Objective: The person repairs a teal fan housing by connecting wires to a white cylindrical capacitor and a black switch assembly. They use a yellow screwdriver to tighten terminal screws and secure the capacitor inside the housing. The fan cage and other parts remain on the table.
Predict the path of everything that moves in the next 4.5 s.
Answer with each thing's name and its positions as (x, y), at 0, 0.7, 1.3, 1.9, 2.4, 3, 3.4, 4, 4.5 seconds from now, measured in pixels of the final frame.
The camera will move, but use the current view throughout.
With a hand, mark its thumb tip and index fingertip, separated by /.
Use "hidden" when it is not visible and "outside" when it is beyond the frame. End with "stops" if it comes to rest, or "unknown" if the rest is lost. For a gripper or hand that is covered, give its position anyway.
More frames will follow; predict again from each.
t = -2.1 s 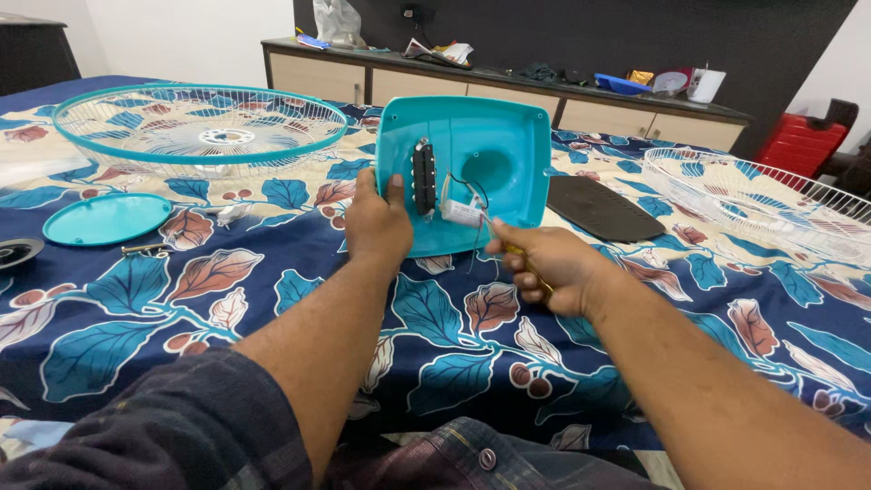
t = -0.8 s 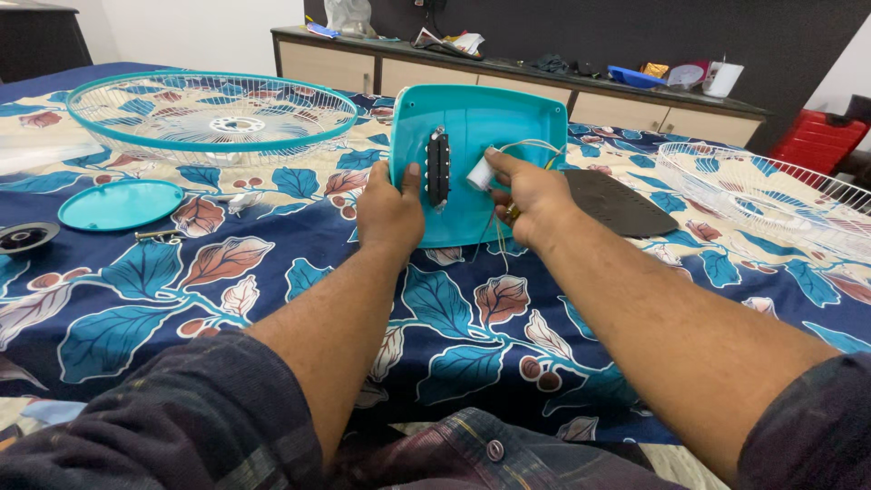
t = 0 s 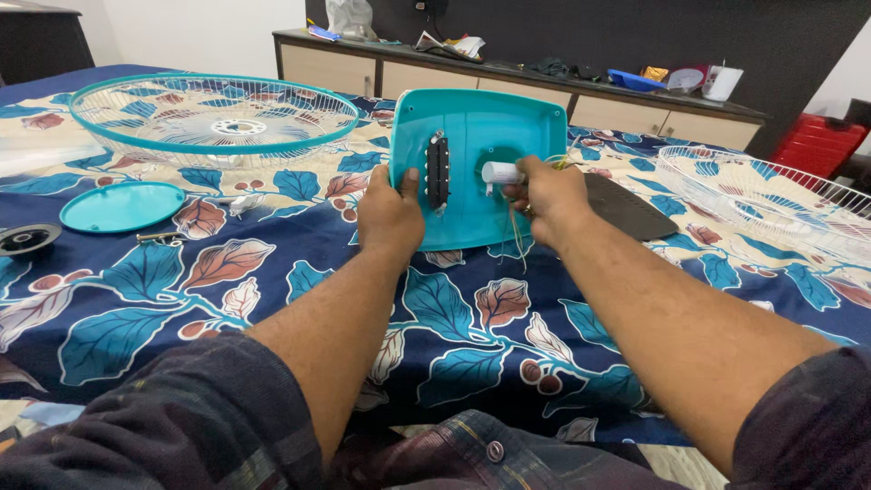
white cylindrical capacitor: (501, 173) (509, 180) (509, 180) (509, 180) (509, 180) (509, 180) (511, 195) (506, 176) (501, 172)
yellow screwdriver: (558, 166) (615, 182) (526, 226) (529, 220) (520, 216) (510, 212) (553, 179) (557, 149) (552, 143)
left hand: (413, 170)/(400, 177) (418, 166)/(403, 177) (432, 166)/(390, 165) (409, 160)/(399, 174) stops
right hand: (518, 159)/(521, 165) (604, 152)/(583, 171) (516, 231)/(529, 213) (519, 222)/(528, 212) (511, 210)/(518, 214) (515, 203)/(505, 211) (508, 217)/(543, 199) (521, 191)/(544, 162) (514, 180)/(536, 156)

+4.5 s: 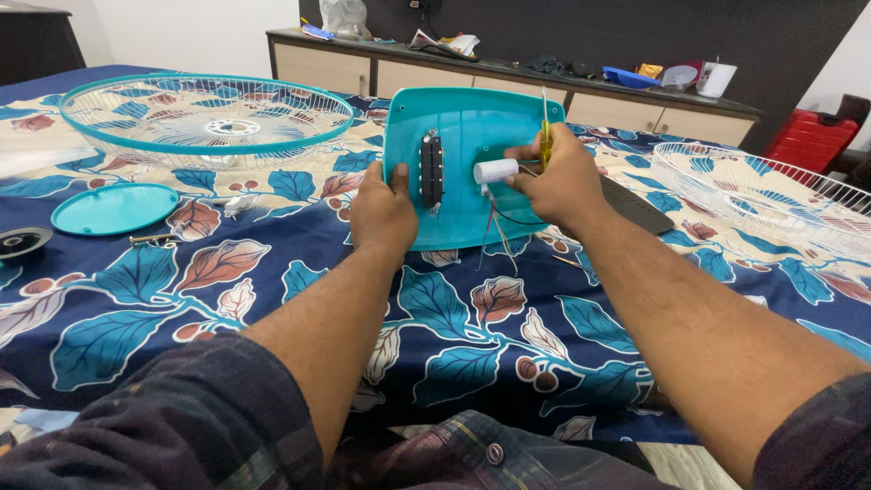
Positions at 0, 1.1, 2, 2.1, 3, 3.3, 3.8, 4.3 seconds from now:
yellow screwdriver: (546, 140) (627, 259) hidden hidden (658, 285) stops
small scissors: hidden hidden (589, 235) (554, 244) (229, 222) (227, 231) (225, 247) (225, 247)
left hand: (402, 163)/(396, 175) (362, 103)/(333, 107) (436, 265)/(423, 243) (461, 263)/(457, 215) (230, 236)/(212, 235) (293, 200)/(276, 199) (496, 247)/(481, 222) (482, 217)/(472, 222)
right hand: (509, 178)/(531, 153) (623, 267)/(634, 256) (593, 253)/(603, 246) (549, 256)/(556, 250) (544, 220)/(545, 229) (527, 228)/(522, 237) (504, 235)/(493, 231) (493, 239)/(488, 243)

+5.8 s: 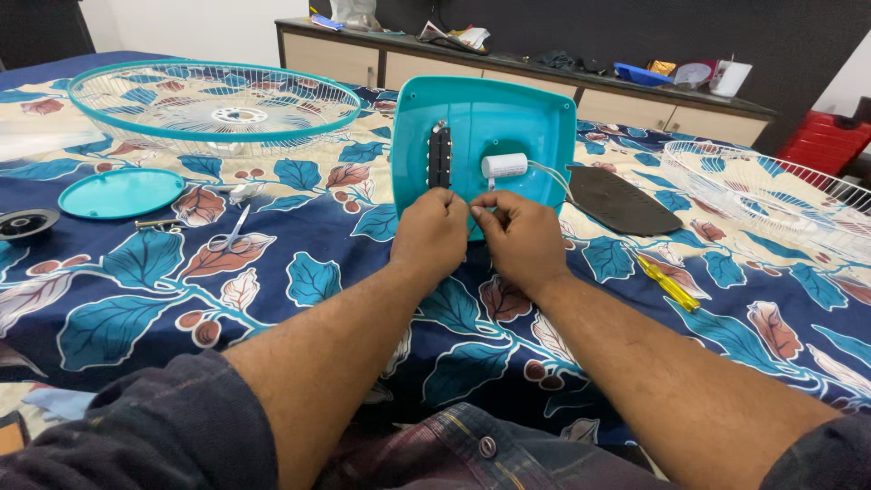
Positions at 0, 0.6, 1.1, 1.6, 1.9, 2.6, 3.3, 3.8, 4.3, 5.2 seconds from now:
thin electrical wires: (476, 206) (474, 204) (474, 205) (505, 215) (500, 208) (477, 202) (476, 203) (474, 199) (463, 185) (460, 188)
left hand: (459, 199)/(458, 207) (467, 198)/(461, 203) (461, 190)/(457, 217) (493, 242)/(486, 241) (465, 199)/(463, 207) (480, 205)/(463, 207) (466, 197)/(461, 203) (455, 184)/(442, 174) (435, 191)/(391, 161) (427, 175)/(397, 140)
right hand: (475, 210)/(476, 207) (475, 210)/(477, 204) (478, 212)/(477, 206) (518, 188)/(515, 186) (549, 185)/(556, 169) (483, 206)/(482, 204) (482, 208)/(486, 193) (475, 207)/(476, 198) (467, 189)/(468, 187) (463, 191)/(465, 187)

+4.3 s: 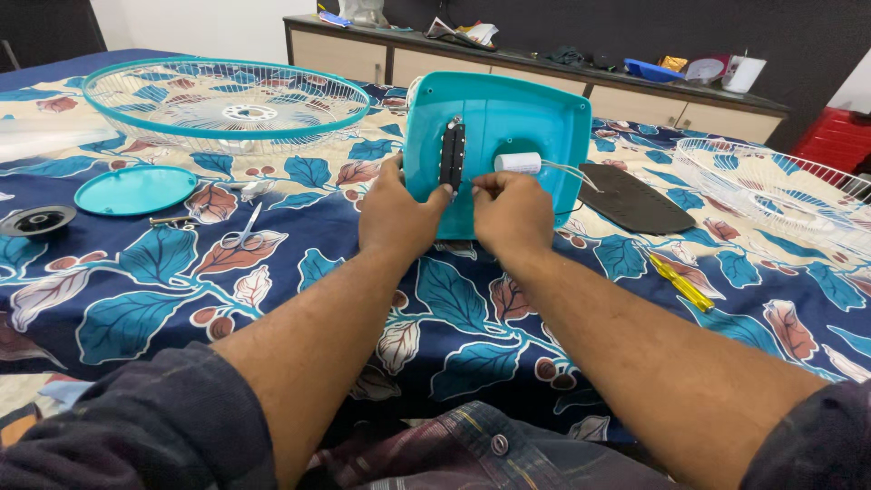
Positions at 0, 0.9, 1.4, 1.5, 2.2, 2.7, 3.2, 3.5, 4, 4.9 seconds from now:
small scissors: (245, 231) (245, 231) (245, 231) (245, 231) (245, 231) (233, 204) (427, 214) (442, 206) (467, 218) (481, 214)
thin electrical wires: (472, 184) (469, 188) (468, 197) (468, 196) (469, 198) (475, 201) (478, 201) (475, 199) (478, 195) (487, 194)
left hand: (444, 190)/(400, 160) (437, 174)/(406, 139) (469, 191)/(461, 193) (470, 192)/(459, 196) (447, 188)/(437, 162) (254, 235)/(234, 229) (426, 215)/(438, 214) (444, 209)/(455, 207) (492, 239)/(485, 254) (494, 245)/(479, 231)
right hand: (476, 188)/(476, 186) (472, 190)/(474, 187) (467, 206)/(470, 200) (467, 205)/(472, 201) (470, 207)/(473, 202) (471, 209)/(475, 206) (473, 207)/(477, 205) (473, 208)/(477, 204) (476, 205)/(477, 198) (485, 201)/(481, 193)

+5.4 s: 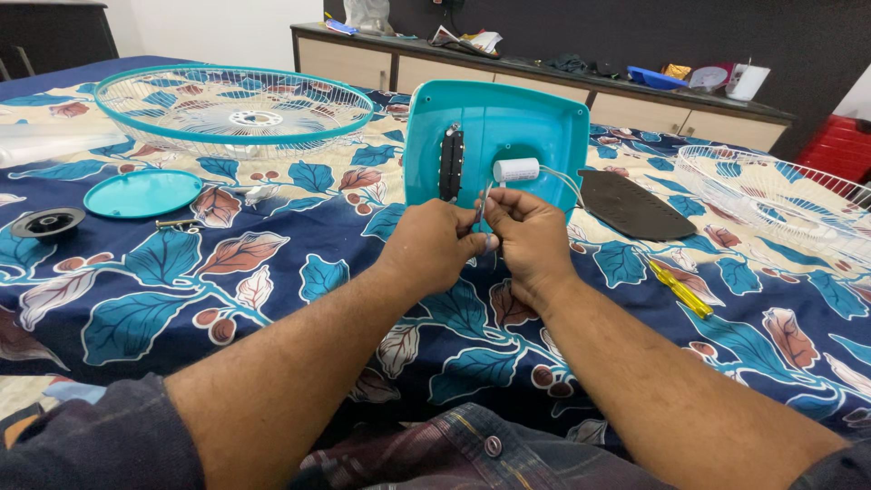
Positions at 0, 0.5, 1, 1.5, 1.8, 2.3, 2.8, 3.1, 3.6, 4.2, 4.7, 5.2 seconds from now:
small scissors: (480, 215) (481, 214) (481, 215) (482, 214) (482, 215) (456, 199) (298, 210) (304, 212) (296, 222) stops
thin electrical wires: (487, 196) (487, 197) (487, 196) (488, 197) (487, 197) (482, 199) (484, 199) (481, 199) (470, 208) (465, 212) (464, 214) (472, 206)
left hand: (496, 243)/(482, 235) (495, 242)/(483, 235) (496, 241)/(485, 236) (495, 240)/(486, 236) (496, 239)/(487, 234) (464, 220)/(460, 206) (288, 237)/(286, 217) (275, 231)/(300, 225) (431, 206)/(428, 196) (460, 209)/(454, 211) (455, 208)/(449, 209) (446, 201)/(427, 186)
right hand: (486, 201)/(481, 196) (486, 201)/(480, 197) (486, 202)/(481, 195) (487, 201)/(482, 196) (487, 201)/(482, 197) (484, 201)/(481, 198) (482, 203)/(483, 199) (477, 205)/(479, 202) (470, 215)/(471, 213) (468, 218)/(470, 218) (470, 220)/(470, 216) (475, 215)/(476, 209)

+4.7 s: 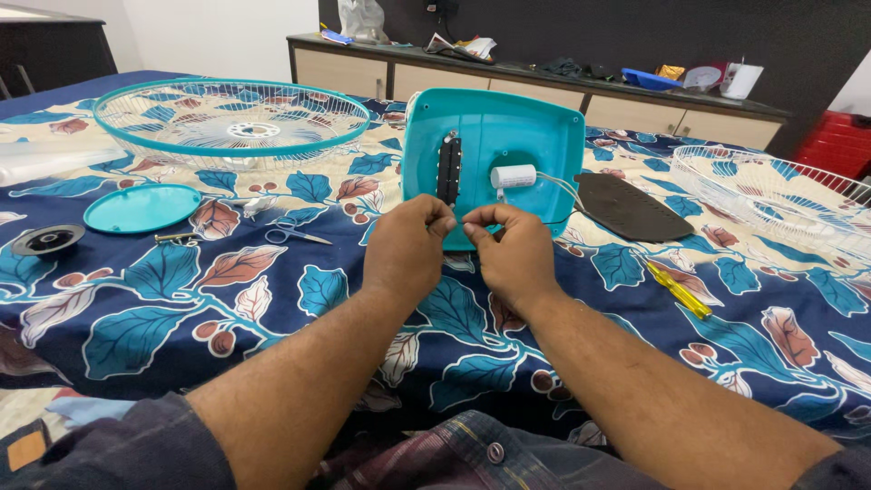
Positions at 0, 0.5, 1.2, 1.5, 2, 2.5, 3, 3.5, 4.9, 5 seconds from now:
teal fan base housing: (493, 169) (493, 169) (491, 169) (493, 169) (480, 147) (478, 142) (487, 144) (488, 147) (492, 156) (496, 161)
thin electrical wires: (460, 222) (468, 213) (473, 200) (474, 197) (470, 181) (463, 178) (463, 179) (463, 181) (470, 184) (469, 186)
left hand: (451, 216)/(445, 217) (442, 209)/(423, 195) (438, 200)/(393, 168) (419, 186)/(410, 178) (411, 174)/(414, 185) (413, 175)/(420, 185) (424, 174)/(425, 190) (422, 176)/(423, 194) (418, 177)/(410, 184) (419, 178)/(412, 181)
right hand: (467, 227)/(466, 224) (471, 223)/(472, 217) (471, 206)/(476, 204) (473, 201)/(477, 197) (472, 189)/(475, 186) (463, 185)/(466, 181) (468, 188)/(468, 183) (465, 191)/(466, 187) (472, 190)/(478, 189) (473, 192)/(475, 194)

